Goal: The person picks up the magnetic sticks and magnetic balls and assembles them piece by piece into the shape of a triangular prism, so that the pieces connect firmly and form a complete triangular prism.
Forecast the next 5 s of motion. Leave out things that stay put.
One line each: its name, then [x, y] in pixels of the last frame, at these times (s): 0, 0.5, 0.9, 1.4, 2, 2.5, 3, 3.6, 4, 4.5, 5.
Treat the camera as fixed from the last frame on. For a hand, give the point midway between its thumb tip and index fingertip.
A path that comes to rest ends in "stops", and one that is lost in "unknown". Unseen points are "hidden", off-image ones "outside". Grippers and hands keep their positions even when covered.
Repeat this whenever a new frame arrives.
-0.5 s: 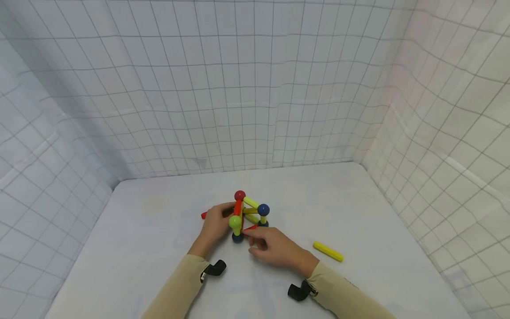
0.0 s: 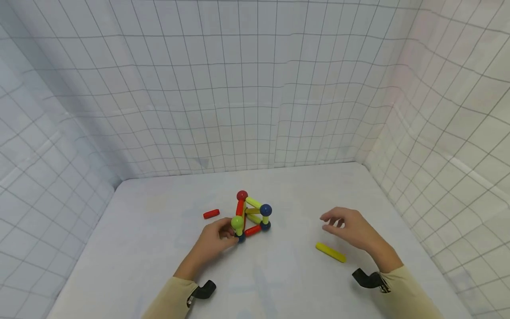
long yellow magnetic stick: [331, 253] [329, 252] [328, 253] [326, 251] [321, 223] [291, 193] [252, 205] [255, 219] [253, 223] stops
right hand: [313, 224] [320, 248] [316, 249] [313, 253] [308, 224] [280, 189] [240, 201] [243, 217] [240, 221] [240, 224] [241, 219]

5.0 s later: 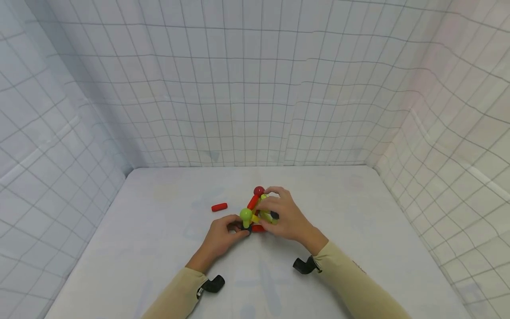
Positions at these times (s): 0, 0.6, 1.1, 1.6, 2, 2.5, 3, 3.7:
short red magnetic stick: [219, 207] [219, 207] [219, 206] [221, 208] [221, 209] [225, 199] [250, 197] [261, 212]
left hand: [240, 228] [219, 203] [212, 201] [214, 208] [213, 210] [219, 201] [247, 200] [256, 214]
right hand: [251, 214] [275, 207] [271, 219] [270, 224] stops

